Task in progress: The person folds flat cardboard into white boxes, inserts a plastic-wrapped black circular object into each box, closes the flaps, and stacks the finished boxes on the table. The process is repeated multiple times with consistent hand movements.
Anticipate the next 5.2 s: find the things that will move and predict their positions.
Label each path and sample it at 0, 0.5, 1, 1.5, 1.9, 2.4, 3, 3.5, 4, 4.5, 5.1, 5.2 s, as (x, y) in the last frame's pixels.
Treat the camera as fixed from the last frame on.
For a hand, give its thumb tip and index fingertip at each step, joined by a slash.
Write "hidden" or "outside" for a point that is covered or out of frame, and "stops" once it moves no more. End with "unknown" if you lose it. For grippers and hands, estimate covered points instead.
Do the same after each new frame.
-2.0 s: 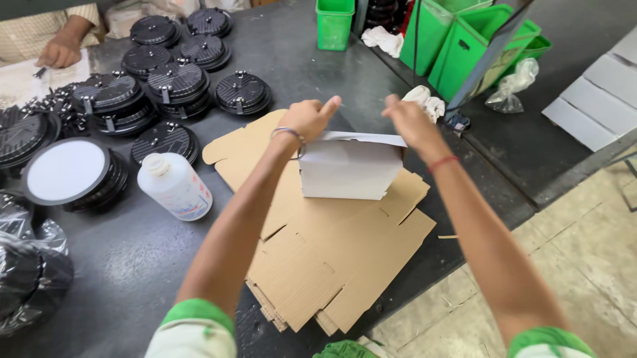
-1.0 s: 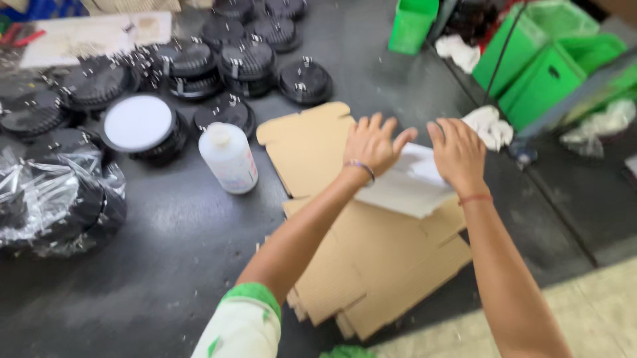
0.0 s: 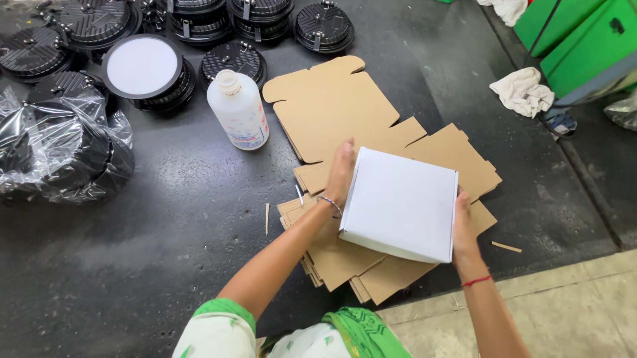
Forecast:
white cardboard box: (400, 205) (402, 207) (405, 208) (399, 205) (393, 206) (416, 207) outside outside outside outside outside outside
left hand: (346, 145)/(352, 138) (363, 161)/(356, 145) (388, 167)/(364, 143) (356, 157)/(346, 147) (337, 156)/(337, 147) (386, 166)/(363, 141) (560, 128)/(543, 145) outside outside outside outside outside
right hand: (467, 195)/(445, 182) (456, 202)/(449, 191) (455, 201)/(453, 188) (448, 201)/(446, 191) (443, 198)/(438, 188) (452, 210)/(452, 197) outside outside outside outside outside outside

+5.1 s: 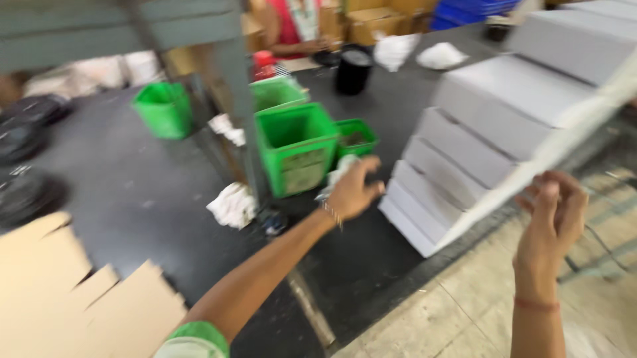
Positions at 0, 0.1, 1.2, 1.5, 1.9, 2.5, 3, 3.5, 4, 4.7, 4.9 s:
stack of flat cardboard blanks: (70, 308) (70, 308) (167, 343) (284, 354) outside outside outside (104, 355) (111, 338) (162, 351) (162, 351)
foldable white and brown cardboard box: hidden hidden hidden hidden hidden hidden hidden hidden (97, 338) (116, 322) (101, 328)
left hand: (384, 186)/(378, 157) (332, 251)/(330, 223) outside outside outside outside outside outside outside outside outside
right hand: (549, 187)/(545, 181) (448, 213)/(441, 207) (268, 304)/(278, 297) outside/(350, 340) outside outside outside (229, 344)/(238, 327) (221, 306)/(240, 279) (213, 327)/(217, 316) outside/(157, 346)

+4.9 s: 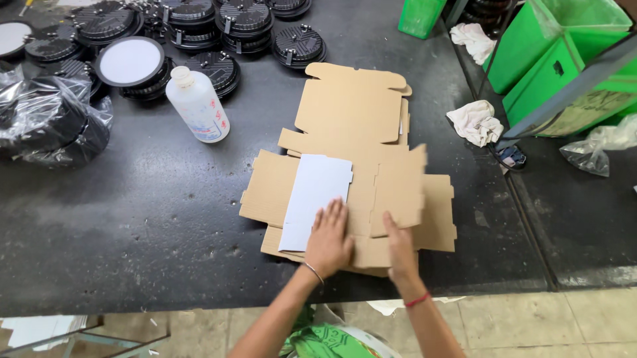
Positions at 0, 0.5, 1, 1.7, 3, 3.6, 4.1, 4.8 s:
foldable white and brown cardboard box: (350, 179) (337, 172) (338, 183) (344, 181) (345, 180) (346, 181) (345, 183) (339, 184)
left hand: (346, 236)/(338, 204) (301, 215)/(309, 211) (296, 165)/(288, 162) (318, 176)/(324, 160) (307, 288)/(303, 258) (303, 248)/(311, 235) (331, 231)/(350, 209) (282, 209)/(271, 181)
right hand: (384, 218)/(380, 212) (316, 228)/(348, 198) (394, 182)/(385, 181) (370, 181)/(375, 169) (346, 301)/(357, 281) (313, 303)/(318, 250) (313, 298)/(315, 247) (321, 275)/(333, 232)

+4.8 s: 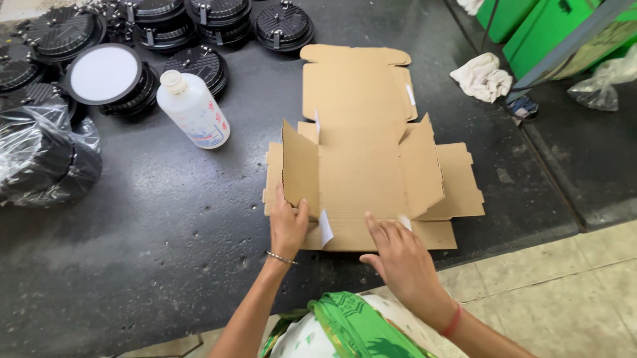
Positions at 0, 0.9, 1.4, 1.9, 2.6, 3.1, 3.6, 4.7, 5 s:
foldable white and brown cardboard box: (360, 164) (366, 155) (368, 151) (371, 157) (369, 161) (367, 158) (364, 145) (378, 146) (383, 149)
left hand: (304, 200)/(286, 174) (257, 135)/(290, 131) (298, 116)/(321, 128) (308, 137)/(314, 139) (339, 159)/(317, 134) (325, 161)/(305, 141) (323, 158)/(307, 155) (368, 195)/(367, 193) (357, 195)/(367, 192)
right hand: (361, 258)/(366, 214) (380, 216)/(372, 211) (381, 224)/(372, 215) (363, 230)/(340, 211) (360, 227)/(356, 224) (351, 229)/(356, 212) (326, 206)/(331, 192) (379, 197)/(383, 197) (382, 207)/(383, 200)

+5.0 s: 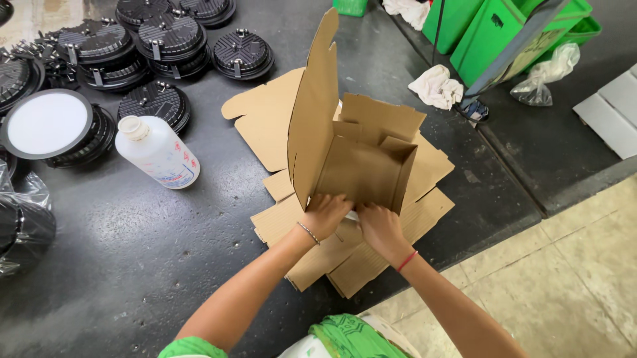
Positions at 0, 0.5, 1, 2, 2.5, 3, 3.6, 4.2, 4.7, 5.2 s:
foldable white and brown cardboard box: (356, 164) (360, 165) (352, 177) (337, 174) (335, 171) (335, 178) (331, 178) (331, 178) (313, 174) (331, 166)
left hand: (337, 213)/(347, 208) (335, 211)/(340, 205) (343, 211)/(336, 201) (336, 230)/(336, 217) (331, 225)/(327, 202) (351, 235)/(340, 227) (349, 227)/(338, 230) (323, 233)/(323, 229) (345, 218)/(334, 209) (321, 198)/(304, 173)
right hand: (363, 221)/(363, 214) (343, 228)/(348, 221) (425, 205)/(399, 188) (383, 196)/(367, 196) (368, 196)/(347, 182) (364, 231)/(355, 209) (360, 228)/(358, 214) (419, 194)/(433, 180) (474, 184)/(476, 181) (383, 210)/(384, 191)

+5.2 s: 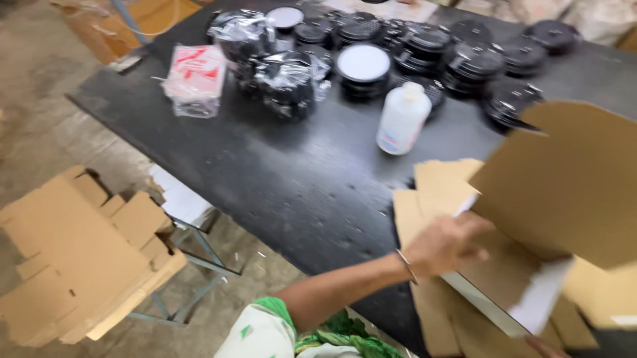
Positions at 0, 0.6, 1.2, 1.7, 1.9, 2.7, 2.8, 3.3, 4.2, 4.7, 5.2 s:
foldable white and brown cardboard box: (518, 249) (518, 249) (518, 249) (518, 249) (518, 249) (515, 236) (503, 248) (482, 269) (536, 233) (539, 229) (538, 227)
plastic-wrapped black round object: (289, 78) (299, 85) (475, 249) (488, 249) (488, 249) (488, 249) (488, 249) hidden hidden hidden hidden
left hand: (476, 252)/(484, 220) (306, 80)/(287, 67) (463, 226)/(481, 210) (478, 212)/(477, 192) (481, 163)/(476, 134) (474, 190)/(495, 170) (464, 200)/(483, 190) (419, 268)/(446, 233) (496, 194)/(496, 177) (528, 160)/(504, 168) (523, 164)/(516, 166)
right hand: (506, 334)/(527, 321) (385, 269)/(393, 255) (478, 337)/(483, 328) outside/(585, 353) (625, 276)/outside (582, 265)/(597, 247) (589, 289)/(589, 261) (504, 343)/(534, 295) (608, 279)/(636, 272) outside (633, 265)/outside

